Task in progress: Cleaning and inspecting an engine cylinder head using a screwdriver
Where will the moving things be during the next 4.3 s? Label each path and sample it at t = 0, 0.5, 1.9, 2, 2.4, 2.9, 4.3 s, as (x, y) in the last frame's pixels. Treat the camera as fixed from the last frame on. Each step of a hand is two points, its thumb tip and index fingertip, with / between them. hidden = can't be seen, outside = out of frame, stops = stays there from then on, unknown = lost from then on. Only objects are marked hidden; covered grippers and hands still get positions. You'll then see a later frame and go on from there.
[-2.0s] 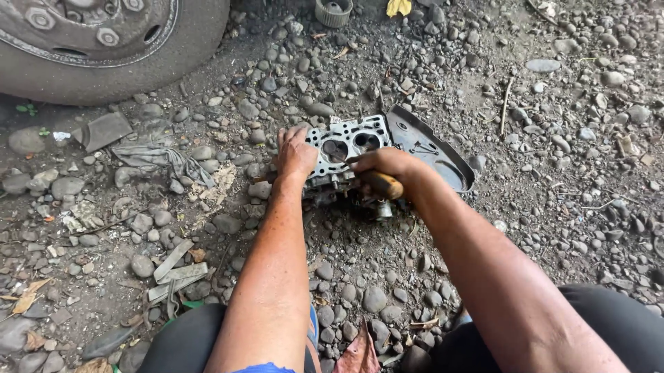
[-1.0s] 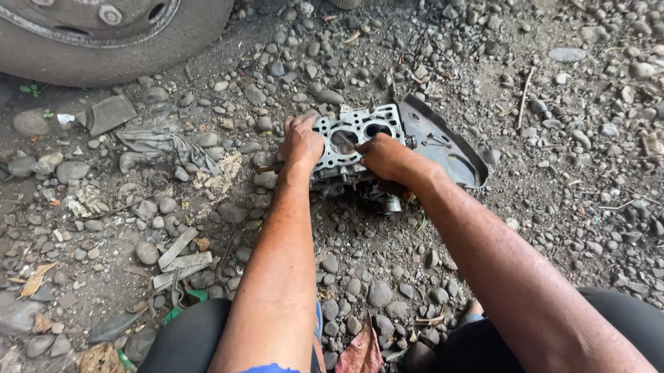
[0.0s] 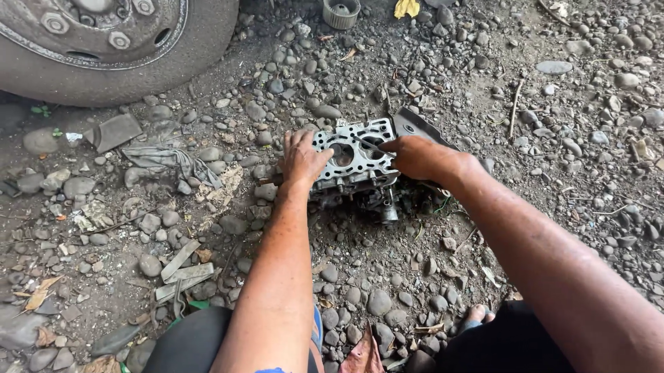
screwdriver with black and orange handle: (386, 152) (388, 169) (376, 171) (376, 175) (372, 175) (369, 176) (375, 168)
left hand: (332, 152)/(315, 132) (327, 143)/(316, 133) (322, 149)/(314, 133) (322, 151)/(315, 133) (320, 150)/(315, 132) (321, 152)/(315, 133) (302, 156)/(314, 133)
right hand: (394, 163)/(376, 154) (400, 195)/(383, 183) (381, 185)/(381, 190) (380, 191)/(380, 195) (378, 197)/(368, 193) (372, 188)/(361, 179) (385, 182)/(372, 174)

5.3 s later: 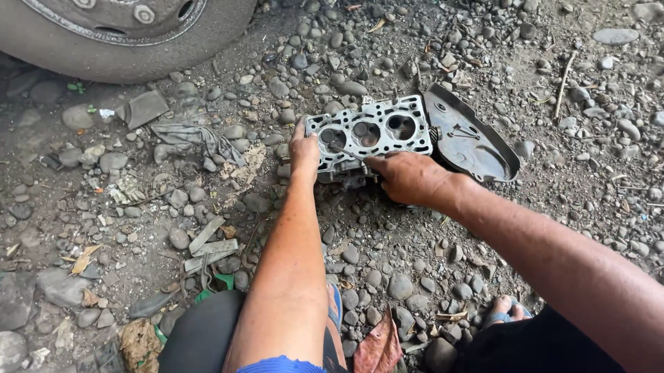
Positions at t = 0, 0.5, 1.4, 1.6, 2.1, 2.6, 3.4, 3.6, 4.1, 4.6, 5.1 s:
screwdriver with black and orange handle: (371, 164) (355, 174) (365, 170) (359, 176) (351, 172) (351, 172) (360, 177) (359, 181) (356, 167) (356, 178) (351, 167)
left hand: (314, 138)/(305, 118) (308, 134)/(306, 116) (318, 131)/(304, 117) (319, 131)/(301, 115) (322, 128)/(307, 116) (319, 130)/(309, 118) stops
right hand: (385, 187)/(366, 165) (368, 201)/(349, 175) (365, 194)/(360, 162) (362, 200)/(356, 174) (350, 199)/(350, 172) (355, 194)/(349, 169) (364, 203)/(357, 178) (368, 208)/(359, 182) (360, 191)/(355, 164) (361, 205)/(356, 181) (355, 193)/(349, 171)

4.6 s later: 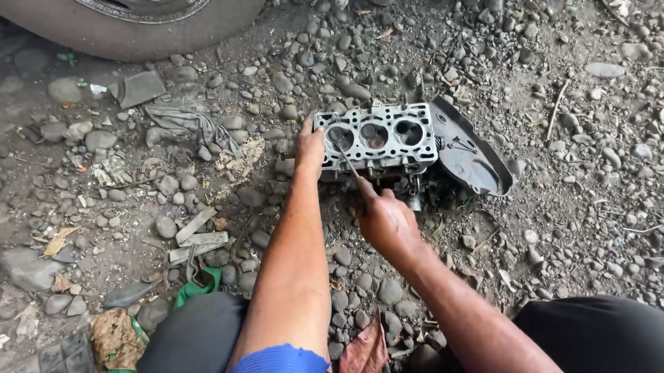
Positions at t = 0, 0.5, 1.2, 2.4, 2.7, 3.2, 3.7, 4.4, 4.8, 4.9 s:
screwdriver with black and orange handle: (360, 181) (356, 171) (355, 169) (354, 168) (357, 166) (359, 180) stops
right hand: (363, 209)/(359, 185) (357, 196)/(352, 174) (356, 199)/(350, 173) (360, 189)/(352, 176) (360, 182)/(353, 170) (358, 210)/(360, 180) (353, 214)/(356, 181) (359, 216)/(357, 186) (354, 214)/(359, 180) (357, 211)/(360, 177)

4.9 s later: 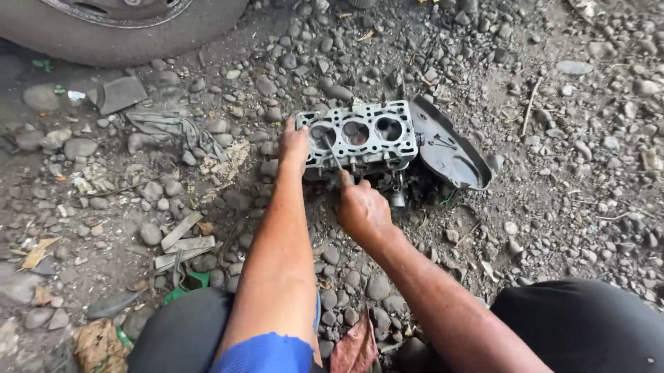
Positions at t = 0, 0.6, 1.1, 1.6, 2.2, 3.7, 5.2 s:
screwdriver with black and orange handle: (343, 174) (341, 173) (344, 180) (346, 174) (350, 152) (341, 152) (343, 137)
engine cylinder head with attached cover plate: (359, 143) (358, 142) (356, 144) (355, 143) (346, 143) (356, 141) (355, 146)
left hand: (305, 126)/(296, 114) (304, 127)/(295, 114) (309, 130)/(295, 115) (315, 134)/(295, 117) (287, 141)/(286, 133) (334, 165)/(294, 141) (304, 162)/(295, 144)
right hand: (343, 206)/(345, 173) (343, 206)/(340, 176) (349, 210)/(345, 182) (348, 206)/(345, 176) (356, 167)/(347, 162) (341, 169)/(330, 161) (360, 145)/(361, 150)

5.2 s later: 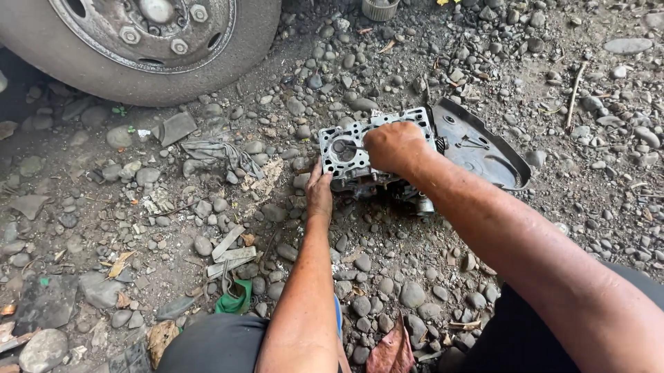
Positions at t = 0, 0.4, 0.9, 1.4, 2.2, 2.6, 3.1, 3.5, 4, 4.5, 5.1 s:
screwdriver with black and orange handle: (364, 147) (373, 155) (363, 167) (364, 156) (375, 177) (366, 142) (357, 127) (339, 122) (366, 117) (354, 116) (332, 137)
left hand: (330, 173)/(322, 157) (325, 157)/(318, 154) (336, 157)/(322, 150) (335, 158)/(321, 150) (336, 157)/(324, 148) (341, 158)/(322, 134) (352, 150)/(348, 145) (351, 152)/(343, 149) (332, 161)/(341, 145) (355, 164)/(339, 144) (364, 163)/(344, 142)
right hand: (381, 153)/(383, 158) (370, 170)/(367, 169) (362, 182)/(363, 178) (369, 182)/(365, 176) (353, 175)/(349, 165) (366, 123)/(347, 140) (365, 119)/(357, 99) (343, 127)/(339, 124) (358, 113)/(366, 96) (351, 133)/(347, 103) (351, 140)/(336, 135)

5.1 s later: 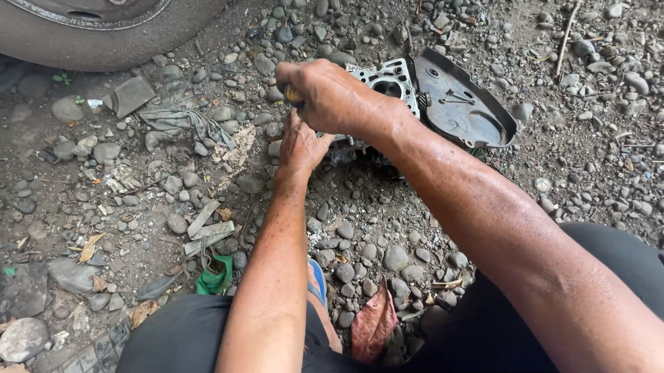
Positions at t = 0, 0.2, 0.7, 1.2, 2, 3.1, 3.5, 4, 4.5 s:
screwdriver with black and orange handle: (294, 97) (299, 109) (317, 86) (314, 106) (344, 87) (344, 92) (344, 86) (316, 103) (284, 77)
engine cylinder head with attached cover plate: (358, 112) (360, 113) (356, 117) (357, 121) (371, 108) (360, 121) (359, 117) (357, 124) (359, 123)
left hand: (337, 127)/(315, 103) (341, 127)/(305, 97) (336, 131)/(297, 90) (325, 112)/(287, 95) (329, 103)/(309, 71) (301, 122)/(285, 97) (299, 124)/(285, 93) (312, 109)/(309, 98) (305, 110)/(306, 100)
right hand: (317, 101)/(298, 96) (325, 111)/(285, 110) (328, 100)/(306, 85) (331, 121)/(308, 115) (359, 102)/(335, 92) (367, 102)/(335, 100) (361, 95)/(329, 92) (322, 123)/(315, 114) (307, 81)/(292, 94)

